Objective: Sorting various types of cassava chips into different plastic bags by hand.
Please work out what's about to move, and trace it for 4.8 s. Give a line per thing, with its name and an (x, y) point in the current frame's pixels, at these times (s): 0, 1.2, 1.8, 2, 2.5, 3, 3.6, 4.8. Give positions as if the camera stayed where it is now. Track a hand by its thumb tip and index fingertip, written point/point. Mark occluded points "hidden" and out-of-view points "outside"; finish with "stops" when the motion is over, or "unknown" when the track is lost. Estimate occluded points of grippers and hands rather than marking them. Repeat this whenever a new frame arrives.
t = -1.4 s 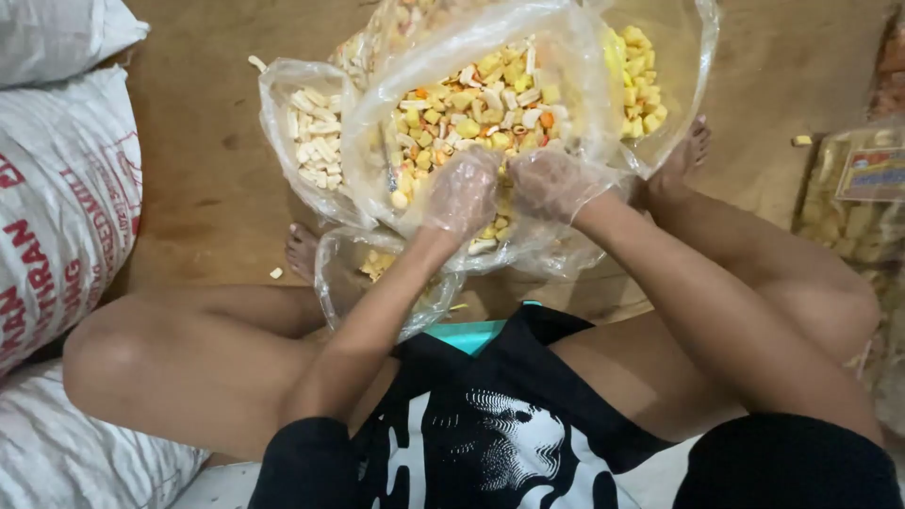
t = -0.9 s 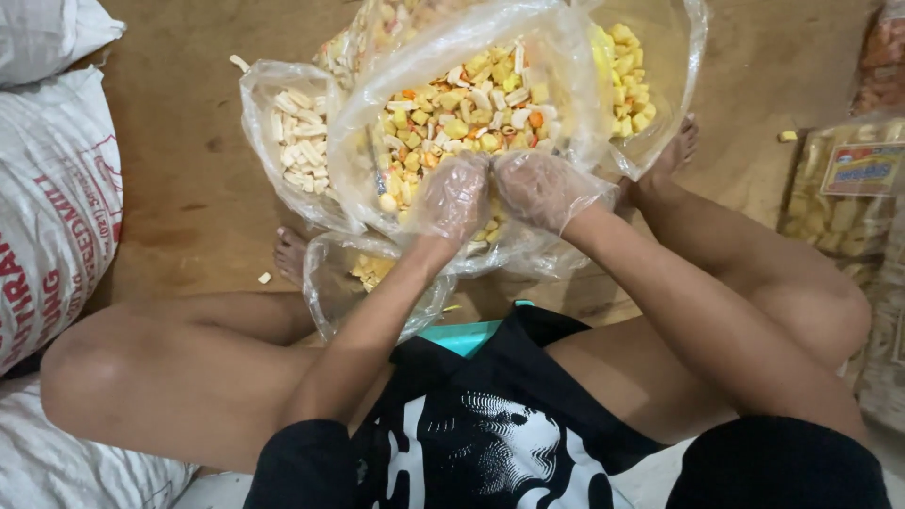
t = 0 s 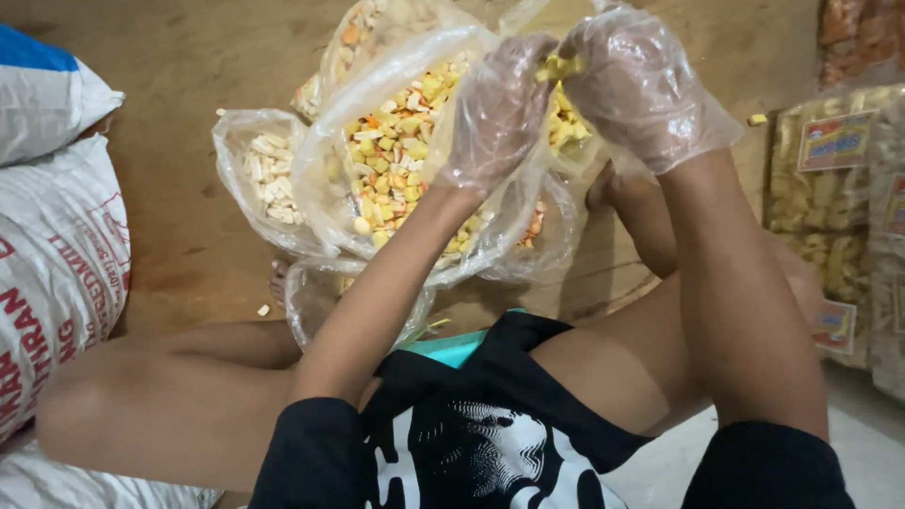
left hand: (548, 68)/(552, 41) (436, 162)/(439, 156) (446, 156)/(439, 156) (448, 159)/(442, 161) (449, 171)/(448, 169) (461, 162)/(460, 154) (561, 36)/outside (380, 178)/(383, 162)
right hand: (577, 82)/(570, 55) (463, 145)/(477, 152) (446, 163)/(457, 182) (448, 161)/(458, 178) (449, 166)/(455, 179) (443, 148)/(457, 154) (595, 49)/(583, 35) (441, 148)/(453, 156)

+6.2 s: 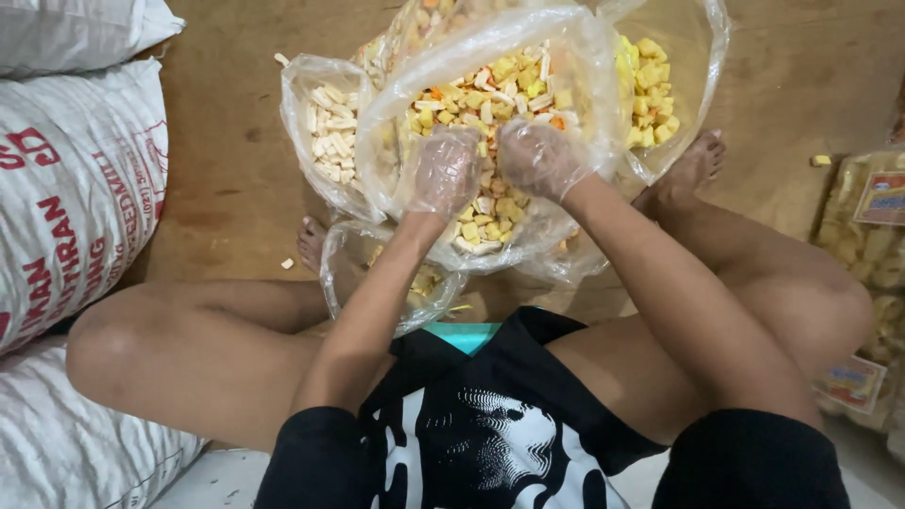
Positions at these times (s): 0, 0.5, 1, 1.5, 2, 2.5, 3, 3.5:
handful of yellow cassava chips: hidden (519, 107) (692, 86) hidden hidden hidden hidden hidden
left hand: (476, 160)/(474, 150) (511, 120)/(512, 86) (664, 85)/(682, 56) (648, 94)/(671, 71) (482, 127)/(495, 121) (470, 140)/(472, 125) (473, 139)/(469, 131) (491, 134)/(489, 112)
right hand: (508, 150)/(515, 142) (534, 117)/(527, 98) (708, 103)/(705, 73) (719, 103)/(724, 73) (533, 139)/(544, 146) (501, 159)/(505, 168) (510, 158)/(520, 165) (510, 136)/(499, 117)

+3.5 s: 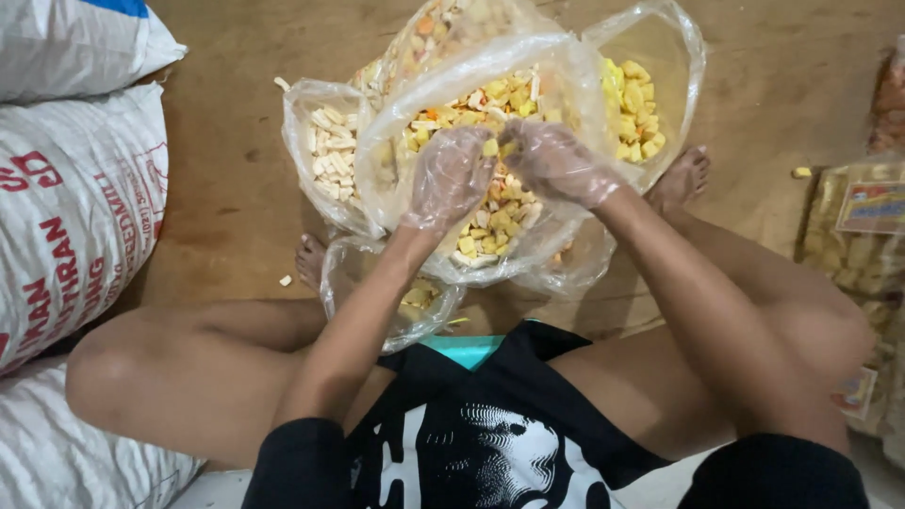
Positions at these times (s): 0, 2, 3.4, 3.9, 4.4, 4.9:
left hand: (492, 158)/(491, 137) (499, 244)/(493, 228) (566, 171)/(559, 149) (671, 99)/(689, 48) (559, 163)/(563, 149) (448, 194)/(457, 193)
right hand: (510, 160)/(500, 141) (511, 201)/(524, 197) (601, 148)/(579, 140) (763, 117)/(762, 62) (639, 150)/(624, 130) (537, 184)/(541, 196)

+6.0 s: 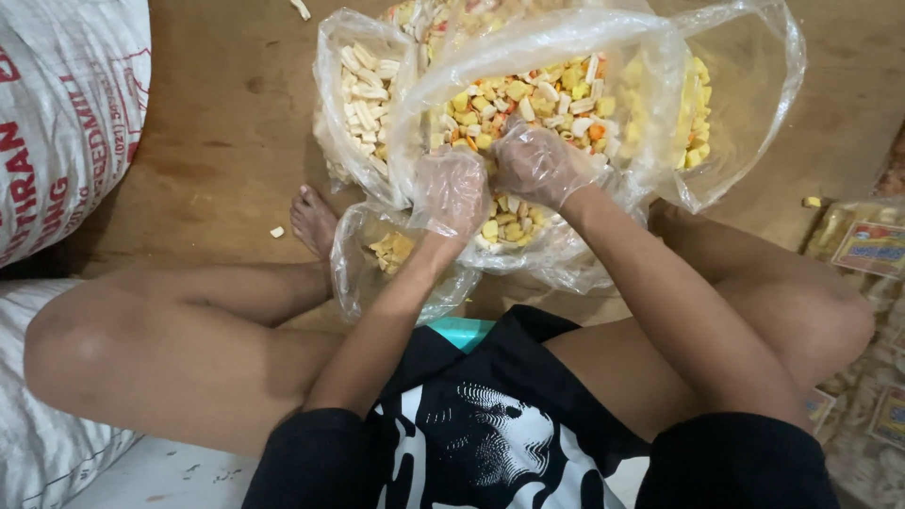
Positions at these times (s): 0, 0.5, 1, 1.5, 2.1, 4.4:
handful of yellow cassava chips: hidden hidden (500, 166) (552, 156) (742, 170) hidden
left hand: (478, 180)/(478, 176) (481, 193)/(476, 182) (496, 185)/(489, 172) (548, 171)/(559, 147) (716, 181)/(737, 146) (473, 169)/(482, 153)
right hand: (484, 159)/(507, 165) (495, 168)/(517, 170) (499, 165)/(515, 158) (552, 175)/(545, 141) (774, 206)/(760, 163) (508, 139)/(521, 138)

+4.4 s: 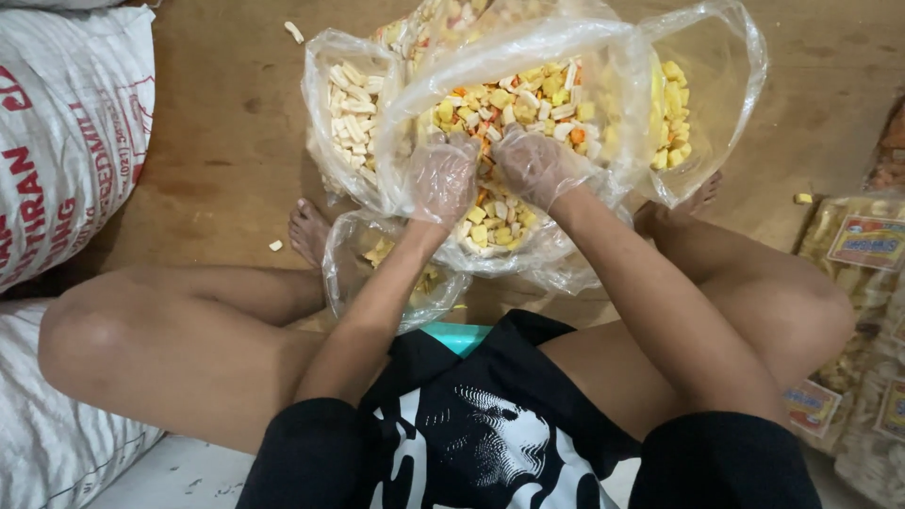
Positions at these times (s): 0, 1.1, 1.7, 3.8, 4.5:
handful of yellow cassava chips: hidden (518, 147) (635, 163) hidden hidden
left hand: (463, 179)/(471, 163) (513, 155)/(517, 147) (624, 172)/(643, 148) (485, 169)/(494, 159) (485, 174)/(494, 167)
right hand: (495, 149)/(508, 147) (523, 168)/(522, 142) (647, 189)/(644, 154) (541, 162)/(544, 156) (527, 148)/(528, 145)

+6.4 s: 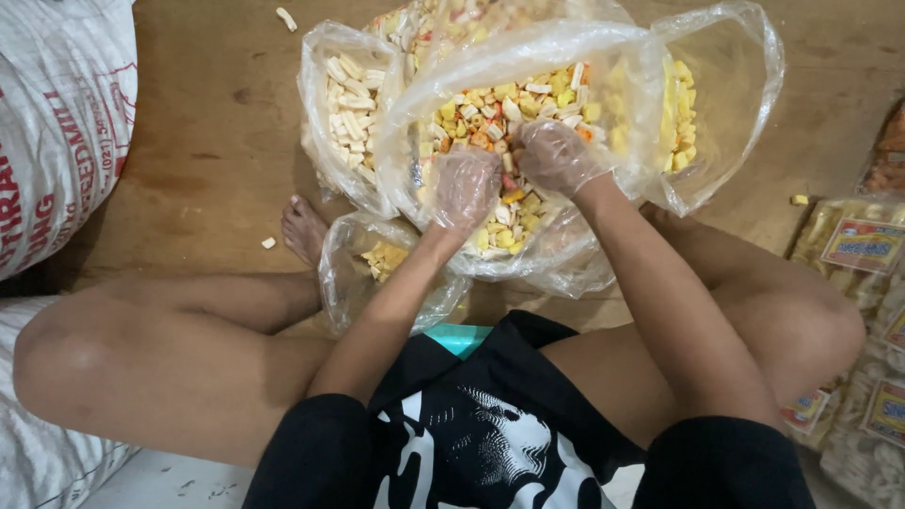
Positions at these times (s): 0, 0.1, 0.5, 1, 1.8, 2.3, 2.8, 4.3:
handful of orange cassava chips: hidden hidden (522, 148) (534, 152) (535, 154) (537, 155) (552, 155) (636, 250)
left hand: (496, 177)/(496, 181) (497, 174)/(497, 180) (500, 172)/(499, 170) (500, 154)/(501, 158) (499, 155)/(504, 154) (498, 155)/(503, 147) (542, 154)/(541, 148) (618, 282)/(634, 259)
right hand: (526, 139)/(526, 137) (520, 153)/(526, 147) (519, 147)/(525, 142) (535, 151)/(537, 137) (541, 157)/(537, 145) (540, 157)/(535, 151) (566, 171)/(560, 156) (655, 282)/(644, 272)

